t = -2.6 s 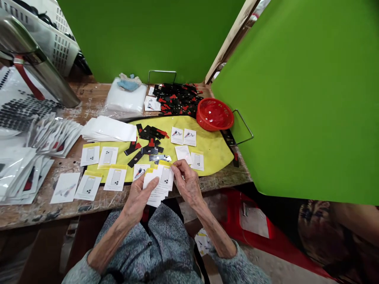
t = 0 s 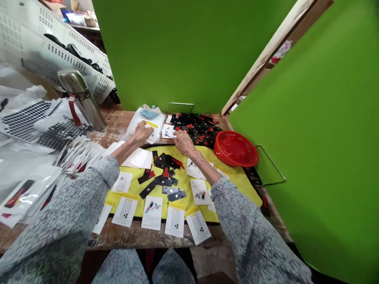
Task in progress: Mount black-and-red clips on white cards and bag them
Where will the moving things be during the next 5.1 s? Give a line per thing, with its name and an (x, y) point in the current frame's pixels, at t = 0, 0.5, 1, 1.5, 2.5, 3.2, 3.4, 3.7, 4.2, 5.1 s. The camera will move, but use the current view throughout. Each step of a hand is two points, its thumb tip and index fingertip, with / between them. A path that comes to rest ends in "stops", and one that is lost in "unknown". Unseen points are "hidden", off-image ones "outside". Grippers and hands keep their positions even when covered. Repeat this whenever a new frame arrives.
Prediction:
stack of white cards: (150, 131) (171, 131) (167, 132) stops
black-and-red clip: hidden hidden hidden hidden (173, 162) (198, 155) (199, 158) (201, 163) (205, 171) (205, 171)
black-and-red clip: hidden hidden hidden hidden (163, 152) (163, 152) (162, 151) (170, 152) (205, 189) (199, 191)
left hand: (155, 129)/(154, 124) (170, 129)/(170, 120) (163, 163)/(161, 156) (161, 159)/(161, 155) (158, 153)/(157, 154) (159, 153)/(157, 152) (159, 152)/(157, 151) (166, 152)/(163, 152) (171, 177)/(168, 172) (172, 181)/(174, 179)
right hand: (176, 138)/(173, 138) (180, 138)/(176, 136) (174, 163)/(173, 161) (192, 160)/(194, 163) (176, 163)/(173, 161) (199, 158)/(196, 160) (210, 169)/(206, 168) (195, 162)/(192, 157) (205, 179)/(212, 187) (212, 195)/(216, 201)

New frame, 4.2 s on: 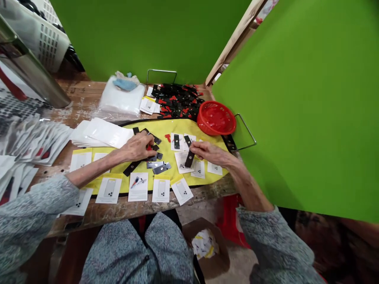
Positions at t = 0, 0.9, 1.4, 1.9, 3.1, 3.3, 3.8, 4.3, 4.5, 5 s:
black-and-red clip: hidden hidden (155, 145) (183, 147) (204, 146) stops
black-and-red clip: hidden hidden hidden hidden hidden hidden (164, 153) (180, 192) stops
black-and-red clip: (162, 168) (162, 168) (162, 168) (162, 168) (162, 168) (162, 168) (162, 168) (162, 168) (162, 168) (153, 167)
left hand: (156, 152)/(152, 147) (157, 156)/(159, 154) (158, 140)/(156, 146) (161, 147)/(158, 147) (152, 157)/(149, 153) (150, 152)/(148, 154) (162, 152)/(159, 154) (148, 159)/(148, 156) (139, 160)/(137, 157) (135, 164)/(134, 159)
right hand: (189, 150)/(195, 156) (195, 163)/(199, 168) (182, 160)/(179, 160) (188, 144)/(188, 146) (221, 171)/(214, 168) (216, 174)/(210, 171) (165, 159)/(168, 161) (185, 188)/(183, 188) (166, 171)/(162, 172) (160, 165)/(159, 163)

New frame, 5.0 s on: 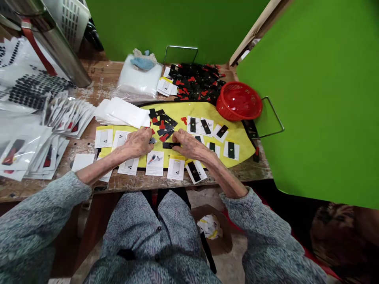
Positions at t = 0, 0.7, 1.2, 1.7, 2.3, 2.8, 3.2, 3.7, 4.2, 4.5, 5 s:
black-and-red clip: (171, 145) (178, 166) hidden hidden (173, 171) stops
black-and-red clip: hidden (173, 148) (173, 148) (172, 135) (130, 163) stops
black-and-red clip: hidden hidden hidden (145, 135) (145, 135) (145, 135) (149, 133) (120, 136) (124, 138) stops
black-and-red clip: hidden hidden hidden hidden hidden hidden hidden (155, 125) (140, 131) (117, 134) (106, 136)
left hand: (151, 144)/(150, 139) (154, 157)/(155, 155) (171, 176)/(171, 168) (175, 183)/(175, 173) (128, 184)/(128, 173) (124, 152)/(125, 149) (140, 137)/(142, 132) (115, 137)/(113, 140) (121, 145)/(123, 145) (98, 138)/(103, 136) (107, 139)/(108, 139)
right hand: (176, 147)/(175, 144) (179, 163)/(181, 163) (176, 154)/(176, 152) (168, 137)/(168, 138) (140, 161)/(131, 159) (147, 134)/(142, 133) (154, 118)/(150, 121) (154, 115)/(154, 118) (137, 122)/(138, 126) (114, 122)/(114, 125) (141, 107)/(137, 111)

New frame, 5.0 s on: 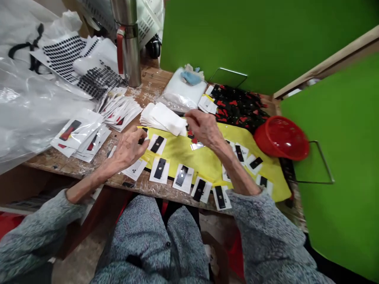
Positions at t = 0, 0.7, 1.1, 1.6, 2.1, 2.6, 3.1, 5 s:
black-and-red clip: hidden (194, 140) (141, 143) (139, 167) stops
black-and-red clip: hidden (208, 137) (205, 137) (181, 147) (140, 162) (115, 162) (119, 163) (119, 163)
left hand: (147, 140)/(147, 140) (193, 146)/(194, 147) (141, 148)/(138, 144) (133, 171)/(131, 171) (144, 169)/(142, 154) (118, 166)/(116, 160) (166, 152)/(165, 147) (203, 132)/(203, 131)
right hand: (188, 120)/(182, 122) (208, 142)/(207, 140) (205, 140)/(208, 140) unknown

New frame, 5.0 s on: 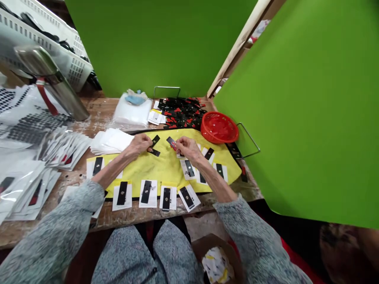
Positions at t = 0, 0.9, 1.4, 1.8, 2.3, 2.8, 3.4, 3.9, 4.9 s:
stack of white cards: (155, 118) (154, 117) (155, 116) (153, 111) (147, 120) (117, 152) (110, 170) (116, 173) (121, 173)
black-and-red clip: (154, 142) (145, 143) stops
black-and-red clip: (172, 144) (169, 136) stops
white printed card: hidden hidden hidden hidden hidden hidden (133, 165) (139, 165) (149, 167)
left hand: (153, 143)/(152, 143) (148, 127)/(150, 128) (145, 122)/(145, 123) (154, 111)/(150, 105) (149, 116)/(149, 114) (121, 149)/(122, 145) (115, 164)/(114, 161) (117, 166)/(119, 161) (120, 169)/(120, 163)
right hand: (174, 143)/(176, 146) (154, 122)/(155, 119) (161, 113)/(159, 115) (156, 105)/(161, 111) (153, 109)/(158, 114) (161, 154)/(170, 159) (140, 158)/(147, 165) (127, 166)/(131, 172) (159, 161)/(160, 158)

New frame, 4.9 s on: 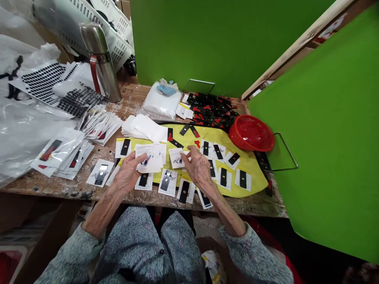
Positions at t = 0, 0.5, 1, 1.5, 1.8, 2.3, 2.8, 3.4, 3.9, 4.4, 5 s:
stack of white cards: (149, 158) (150, 159) (149, 158) (154, 160) (152, 159) (152, 158) (154, 158) (154, 158) (148, 158) (167, 131) (187, 108)
white printed card: (176, 158) (179, 150) (178, 154) (174, 159) stops
right hand: (184, 154)/(185, 152) (184, 153)/(185, 152) (183, 152)/(187, 155) (189, 155)/(184, 154) (177, 145)/(177, 144) (181, 134)/(181, 134) (169, 138)/(172, 134) (167, 150)/(171, 156) (178, 135)/(181, 141) (168, 128)/(170, 130) (195, 127)/(191, 125)

